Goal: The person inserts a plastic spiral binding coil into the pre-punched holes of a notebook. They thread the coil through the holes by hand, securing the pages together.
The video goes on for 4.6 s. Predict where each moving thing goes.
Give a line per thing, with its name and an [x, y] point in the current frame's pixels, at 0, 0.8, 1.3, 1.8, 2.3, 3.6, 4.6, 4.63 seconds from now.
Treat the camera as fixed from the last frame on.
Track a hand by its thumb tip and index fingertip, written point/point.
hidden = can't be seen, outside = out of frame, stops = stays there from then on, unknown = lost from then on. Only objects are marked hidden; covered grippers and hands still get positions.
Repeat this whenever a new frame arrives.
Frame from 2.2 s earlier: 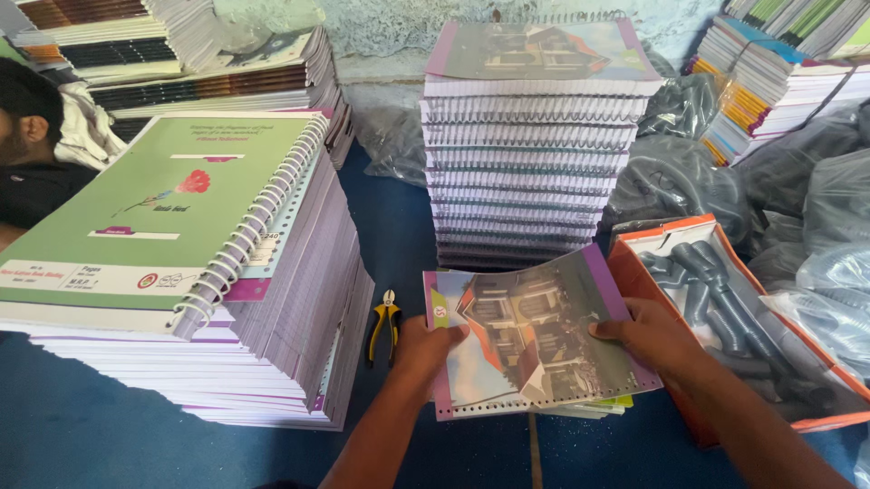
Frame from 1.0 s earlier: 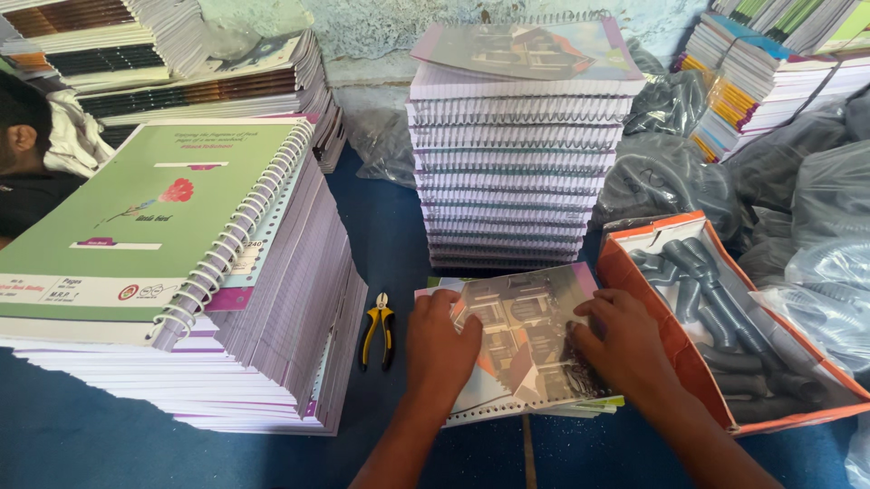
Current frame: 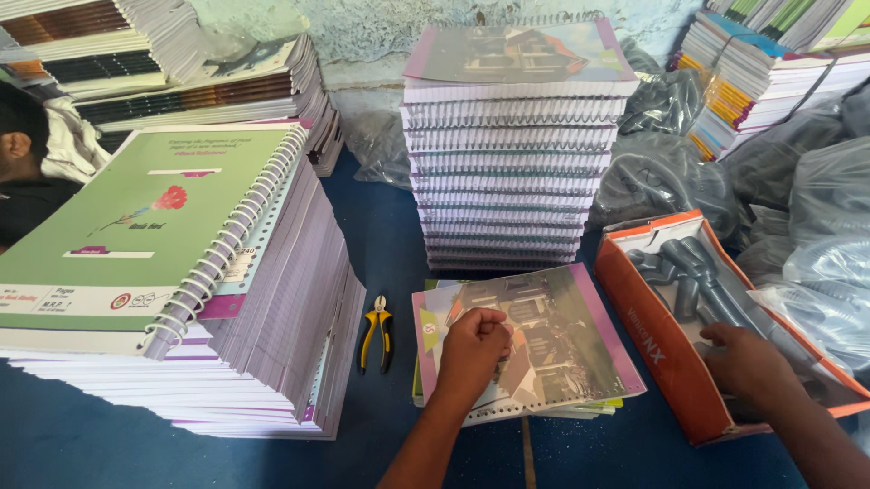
gray plastic spiral binding coil: hidden hidden [662, 279] [523, 311] [491, 328] [478, 338] [487, 326] [487, 326]
left hand: [506, 327]/[506, 318] [498, 322]/[503, 316] [494, 313]/[500, 306] [507, 313]/[507, 301] [495, 335]/[486, 313] [493, 337]/[489, 323] [486, 334]/[477, 308] [482, 332]/[473, 308]
right hand: [701, 361]/[706, 334] [716, 314]/[724, 308] [672, 272]/[671, 271] [553, 313]/[535, 312] [522, 340]/[517, 333] [515, 349]/[506, 342] [533, 330]/[523, 335] [537, 328]/[528, 334]

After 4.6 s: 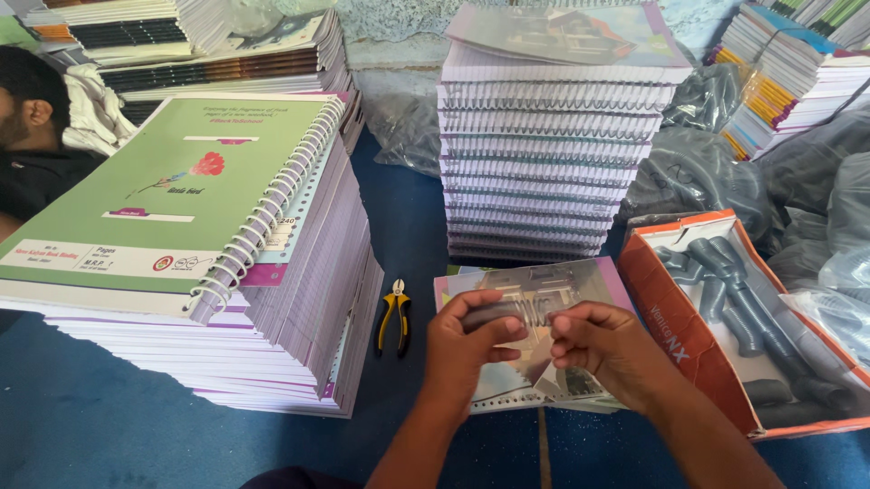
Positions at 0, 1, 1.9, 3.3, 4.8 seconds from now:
gray plastic spiral binding coil: [514, 314] [534, 284] [528, 307] [536, 294] [541, 289]
left hand: [512, 319]/[501, 295] [396, 309]/[380, 305] [529, 313]/[514, 302] [485, 304]/[471, 292] [432, 304]/[417, 298]
right hand: [565, 318]/[554, 324] [699, 289]/[695, 290] [572, 295]/[576, 302] [632, 278]/[642, 292] [703, 280]/[704, 288]

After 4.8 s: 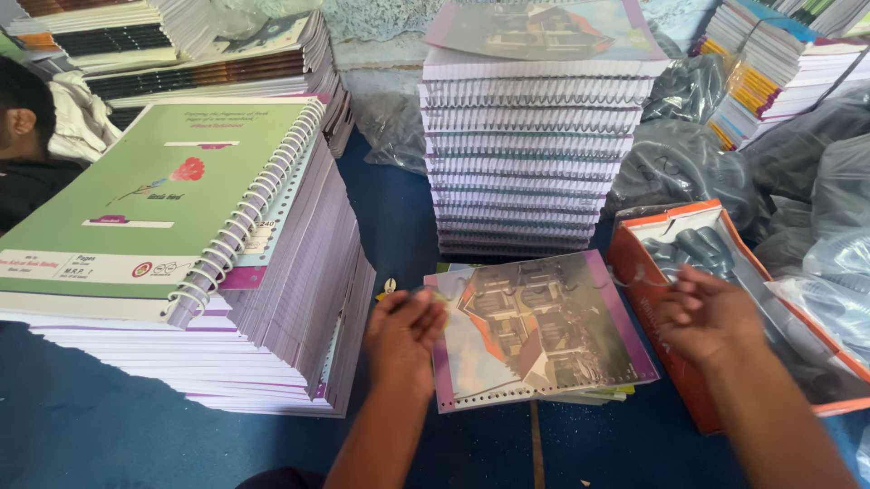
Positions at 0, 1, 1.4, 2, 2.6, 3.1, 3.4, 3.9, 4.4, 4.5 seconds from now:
gray plastic spiral binding coil: [530, 283] [527, 300] [523, 295] [513, 305] [519, 294] [524, 284] [527, 285] [555, 289] [542, 288] [537, 293]
left hand: [422, 298]/[407, 293] [508, 311]/[495, 296] [509, 309]/[499, 292] [506, 314]/[502, 296] [481, 309]/[478, 292] [383, 314]/[377, 300] [348, 329]/[341, 321] [339, 336]/[332, 327] [433, 313]/[425, 301] [474, 317]/[464, 302]
right hand: [689, 271]/[690, 278] [579, 290]/[586, 280] [544, 321]/[535, 306] [549, 311]/[537, 293] [592, 282]/[586, 287] [663, 255]/[666, 267] [705, 256]/[703, 254] [813, 263]/[809, 260] [667, 265]/[667, 269] [626, 274]/[625, 279]

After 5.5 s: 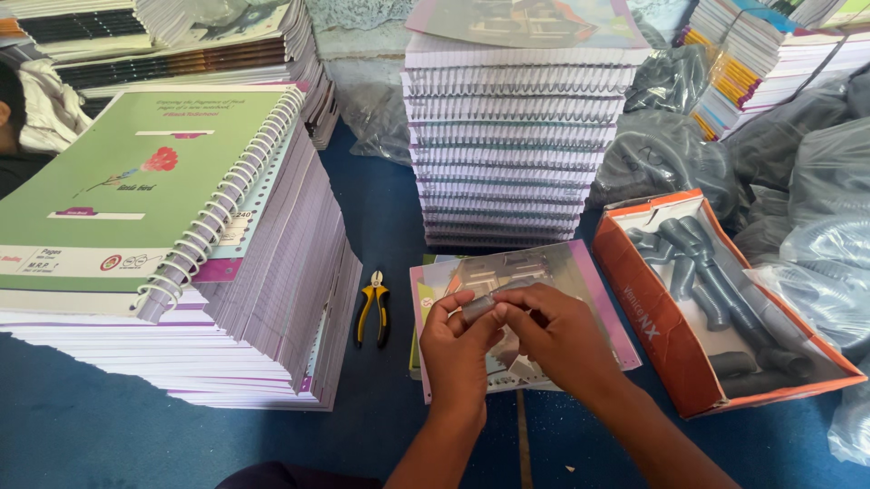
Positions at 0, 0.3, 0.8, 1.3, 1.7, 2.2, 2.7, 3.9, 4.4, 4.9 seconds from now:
gray plastic spiral binding coil: [487, 303] [493, 297] [505, 287] [521, 283] [510, 277] [518, 284] [542, 283] [519, 281] [490, 329] [457, 356]
left hand: [500, 307]/[477, 294] [500, 311]/[478, 282] [493, 303]/[478, 285] [480, 303]/[478, 283] [415, 298]/[417, 286] [356, 334]/[354, 330] [334, 340]/[334, 336] [402, 311]/[401, 303] [434, 323]/[449, 329] [433, 372]/[438, 351]
right hand: [505, 310]/[497, 302] [509, 305]/[503, 301] [534, 283]/[530, 286] [581, 260]/[575, 272] [623, 247]/[615, 256] [696, 232]/[695, 239] [775, 223]/[771, 228] [657, 257]/[647, 262] [513, 331]/[504, 330] [481, 384]/[478, 382]

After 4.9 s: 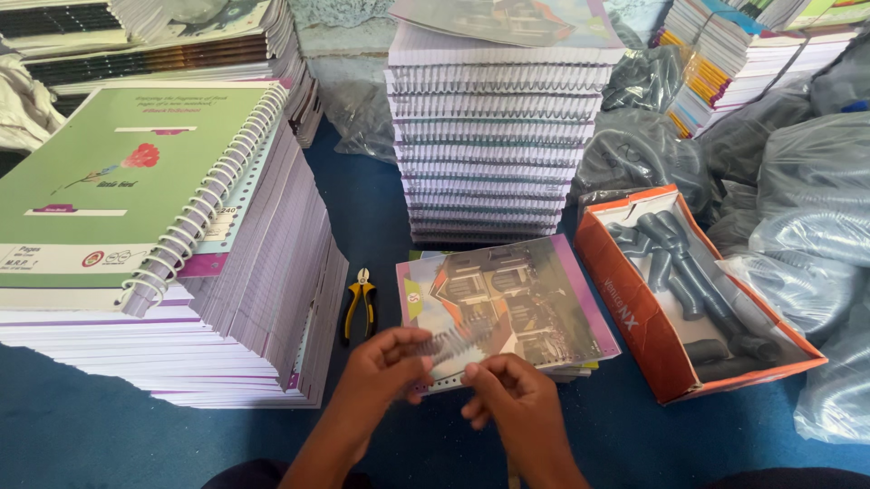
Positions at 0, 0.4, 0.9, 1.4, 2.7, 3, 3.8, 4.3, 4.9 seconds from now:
gray plastic spiral binding coil: [449, 345] [401, 397] [388, 419] [379, 420] stops
left hand: [426, 360]/[429, 341] [372, 390]/[391, 391] [376, 432]/[384, 401] [395, 413]/[402, 403] [407, 377]/[412, 398] stops
right hand: [472, 371]/[469, 370] [444, 404]/[460, 379] [416, 428]/[413, 422] [424, 416]/[415, 414] [420, 400]/[413, 412] [419, 401]/[409, 412] [421, 400]/[409, 410] [417, 396]/[411, 413] [418, 392]/[412, 412]

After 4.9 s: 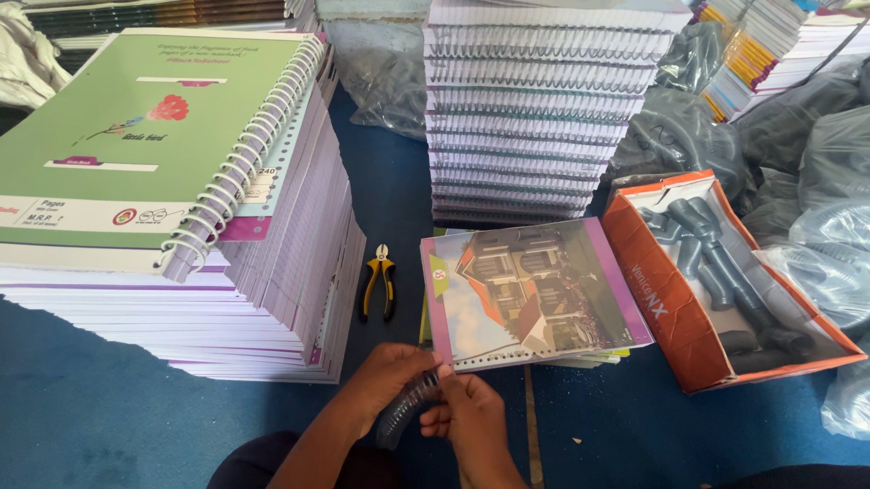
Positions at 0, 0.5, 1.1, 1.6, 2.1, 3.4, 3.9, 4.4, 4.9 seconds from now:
left hand: [435, 356]/[436, 376] [437, 354]/[441, 374] [434, 355]/[437, 374] [436, 389]/[440, 363] [428, 360]/[425, 363] [426, 376]/[426, 363] [432, 378]/[425, 349] [430, 368]/[423, 356] [426, 375]/[419, 353]
right hand: [447, 369]/[439, 390] [443, 369]/[435, 391] [443, 373]/[432, 386] [445, 357]/[448, 391] [446, 394]/[441, 377] [456, 369]/[439, 388] [456, 365]/[439, 391] [441, 380]/[443, 365] [444, 379]/[441, 378]

